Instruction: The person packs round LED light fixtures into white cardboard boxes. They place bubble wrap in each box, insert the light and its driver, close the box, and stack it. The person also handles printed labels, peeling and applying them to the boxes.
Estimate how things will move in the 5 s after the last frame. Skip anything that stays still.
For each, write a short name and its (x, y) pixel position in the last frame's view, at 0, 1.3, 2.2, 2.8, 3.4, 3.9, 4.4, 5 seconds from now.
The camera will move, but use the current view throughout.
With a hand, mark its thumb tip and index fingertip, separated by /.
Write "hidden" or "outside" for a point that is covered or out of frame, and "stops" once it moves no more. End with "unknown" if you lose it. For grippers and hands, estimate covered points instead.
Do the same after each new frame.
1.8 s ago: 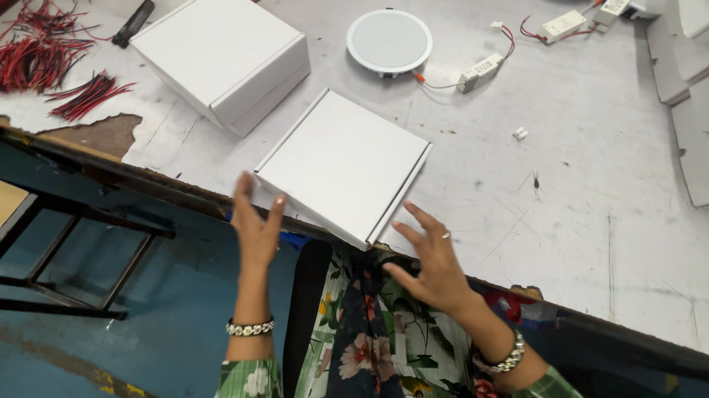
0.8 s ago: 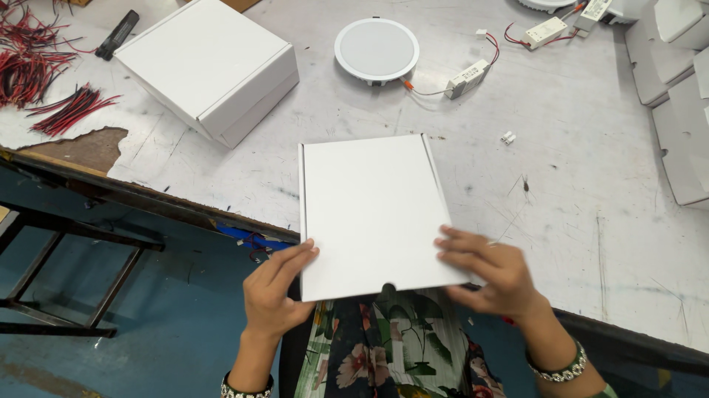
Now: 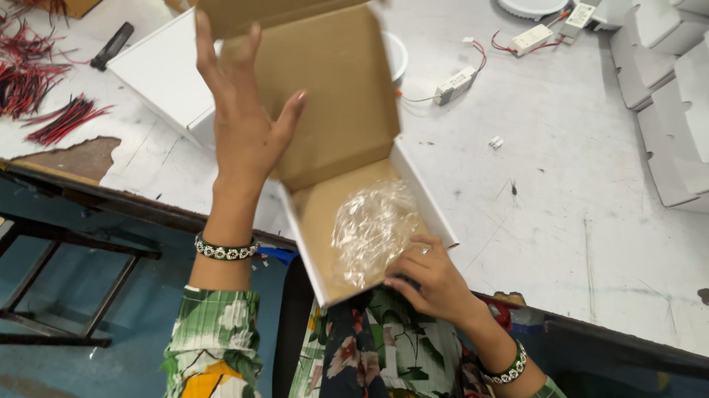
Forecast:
white cardboard box with hinged lid: (354, 199) (369, 199) (340, 195) (335, 185) stops
clear plastic wrap: (373, 232) (380, 227) (345, 187) (344, 197) stops
white LED driver with wires: (455, 85) (488, 120) (575, 169) stops
left hand: (299, 102)/(253, 48) (375, 255)/(381, 202) (325, 188)/(318, 165) (332, 193)/(278, 141) (331, 196)/(293, 143) stops
right hand: (387, 282)/(392, 275) (461, 147)/(455, 143) (445, 188)/(444, 171) (429, 218)/(416, 200) (430, 220)/(416, 204) (430, 221)/(417, 204) (430, 222)/(418, 204) (434, 217)/(428, 201)

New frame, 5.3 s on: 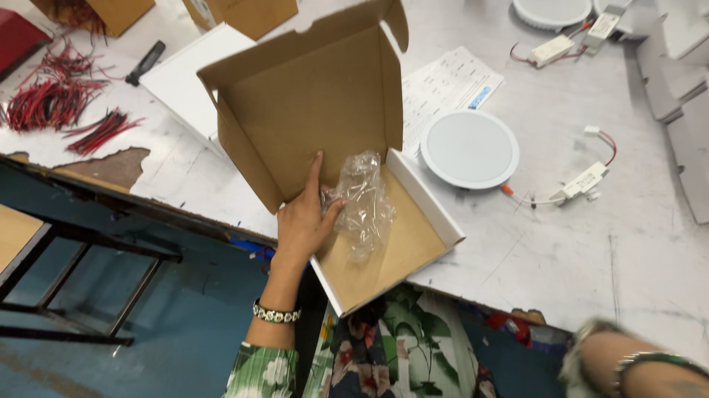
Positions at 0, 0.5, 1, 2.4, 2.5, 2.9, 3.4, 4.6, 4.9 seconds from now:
white cardboard box with hinged lid: (349, 188) (353, 188) (356, 190) (348, 218) stops
clear plastic wrap: (362, 202) (363, 201) (363, 203) (382, 241) (379, 229) (436, 216) (411, 223) (354, 203) (347, 208)
left hand: (345, 205)/(313, 155) (347, 204)/(315, 155) (346, 204)/(316, 157) (329, 213)/(346, 213) (321, 212)/(342, 206) (298, 207)/(312, 192) (447, 333)/(431, 233) (391, 245)/(388, 221) (363, 241)/(362, 215)
right hand: (462, 232)/(463, 220) (537, 244)/(548, 236) (531, 257)/(555, 257) (439, 236)/(432, 229) (450, 229)/(441, 224) (508, 214)/(495, 205) (415, 284)/(408, 233) (409, 231)/(404, 215) (496, 179)/(493, 173)

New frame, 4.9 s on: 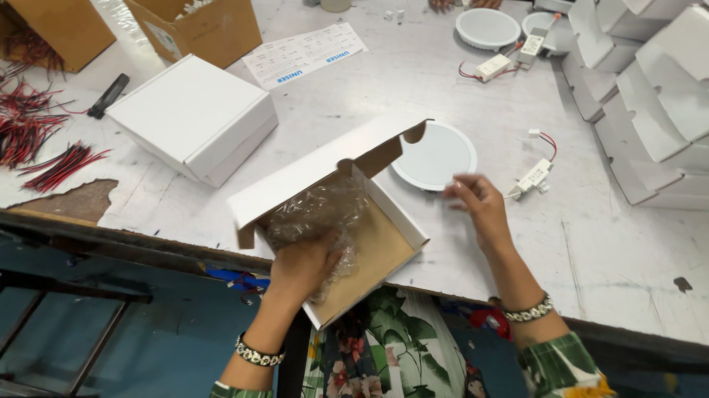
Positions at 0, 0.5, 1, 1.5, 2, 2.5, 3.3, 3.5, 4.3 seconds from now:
clear plastic wrap: (321, 224) (319, 217) (320, 217) (317, 217) (343, 196) (323, 221) (376, 198) (399, 205) (364, 205)
round white LED light: (435, 156) (430, 153) (424, 138) (463, 166) (401, 278) (396, 276) (417, 260) (444, 242) (400, 249)
white LED driver with wires: (534, 177) (534, 177) (534, 177) (532, 174) (485, 260) (483, 280) (494, 275) (526, 264) (504, 256)
left hand: (340, 255)/(336, 230) (339, 254)/(335, 227) (339, 251)/(335, 227) (335, 245)/(332, 228) (350, 206)/(349, 192) (372, 217)/(378, 204) (385, 258)/(396, 246) (374, 264)/(385, 247) (420, 263)/(417, 264)
right hand: (456, 184)/(452, 179) (439, 174)/(435, 179) (420, 152)/(422, 156) (502, 186)/(481, 180) (436, 289)/(432, 272) (400, 322)/(403, 296) (431, 296)/(427, 278) (455, 293)/(460, 270) (417, 301)/(415, 270)

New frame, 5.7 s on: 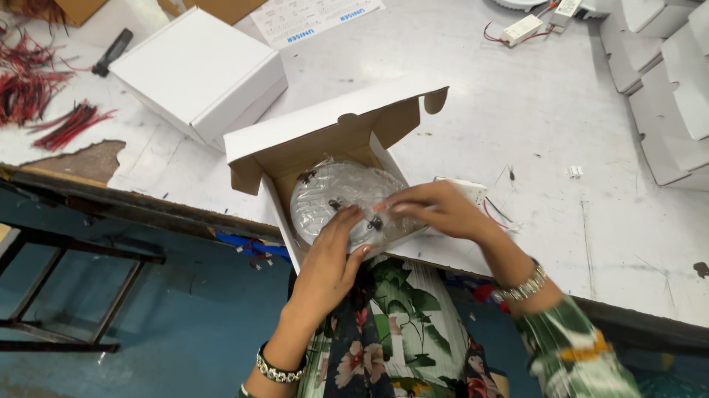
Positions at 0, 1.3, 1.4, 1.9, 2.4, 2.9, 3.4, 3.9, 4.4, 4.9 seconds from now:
white cardboard box with hinged lid: (338, 171) (338, 171) (338, 171) (318, 178) (351, 197) (333, 186) (343, 181) (340, 178) (342, 165) (365, 168)
clear plastic wrap: (346, 201) (328, 200) (327, 197) (316, 207) hidden hidden hidden hidden hidden hidden
round white LED light: (343, 205) (329, 211) (327, 209) (313, 211) hidden hidden hidden hidden hidden hidden
white LED driver with wires: (468, 192) (363, 147) (364, 145) (356, 168) hidden hidden hidden hidden hidden hidden
left hand: (366, 249)/(361, 213) (358, 227)/(355, 217) (350, 229)/(353, 208) (156, 166)/(144, 101) (329, 296)/(303, 235) (290, 258)/(285, 230) (273, 239)/(283, 232) (288, 243)/(267, 220) (294, 231)/(290, 195) (307, 233)/(319, 206)
right hand: (399, 209)/(388, 199) (355, 165)/(344, 140) (353, 174)/(348, 145) (436, 97)/(433, 35) (423, 213)/(418, 195) (392, 256)/(398, 211) (419, 222)/(418, 205) (409, 230)/(418, 195) (402, 223)/(398, 193) (419, 224)/(419, 196)

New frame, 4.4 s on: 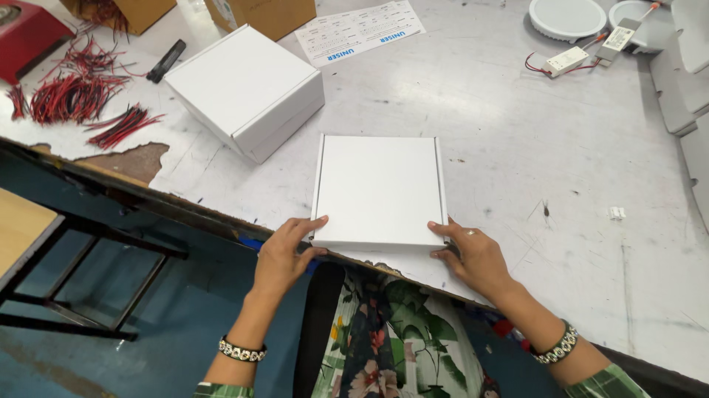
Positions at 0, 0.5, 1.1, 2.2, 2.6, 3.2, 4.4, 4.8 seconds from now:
white cardboard box with hinged lid: (379, 191) (402, 194) (418, 189) (421, 181) (426, 180) (427, 178) (449, 212) (449, 212)
printed UNISER label sheet: (360, 33) (360, 33) (360, 33) (385, 100) (399, 105) (396, 107) (355, 160) (401, 308)
left hand: (325, 251)/(324, 216) (337, 253)/(352, 228) (340, 224)/(347, 213) (394, 97)/(369, 59) (373, 89)/(343, 50) (357, 92)/(341, 61) (275, 196)/(256, 186) (277, 294)/(259, 274)
right hand: (433, 253)/(432, 223) (450, 255)/(453, 226) (461, 259)/(468, 230) (464, 252)/(471, 233) (466, 251)/(471, 233) (468, 255)/(473, 234) (540, 238)/(540, 205) (462, 297)/(453, 283)

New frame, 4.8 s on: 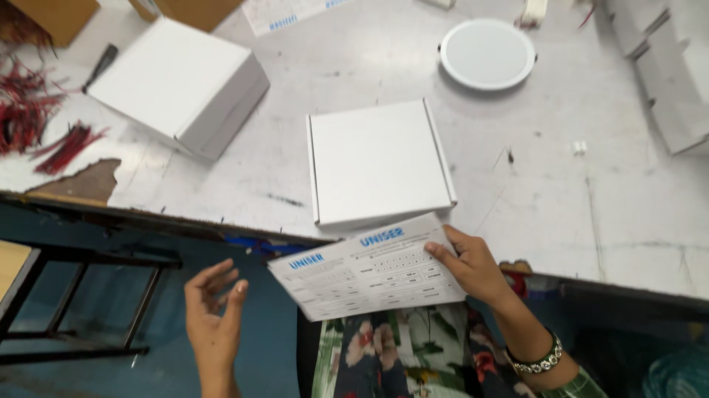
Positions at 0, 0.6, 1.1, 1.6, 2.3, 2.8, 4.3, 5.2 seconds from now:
printed UNISER label sheet: (371, 269) (382, 299) (390, 292) (391, 282) (387, 280) (387, 281) (377, 282) (369, 295)
left hand: (248, 282)/(227, 267) (403, 277)/(404, 263) (413, 281)/(402, 258) (410, 279)/(405, 256) (413, 281)/(410, 264) (412, 282)/(410, 266) (395, 259)/(396, 254) (407, 281)/(411, 285)
right hand: (428, 245)/(421, 234) (420, 284)/(407, 274) (423, 278)/(420, 257) (425, 277)/(423, 259) (427, 281)/(425, 269) (428, 280)/(425, 270) (423, 276)/(425, 267) (424, 283)/(421, 282)

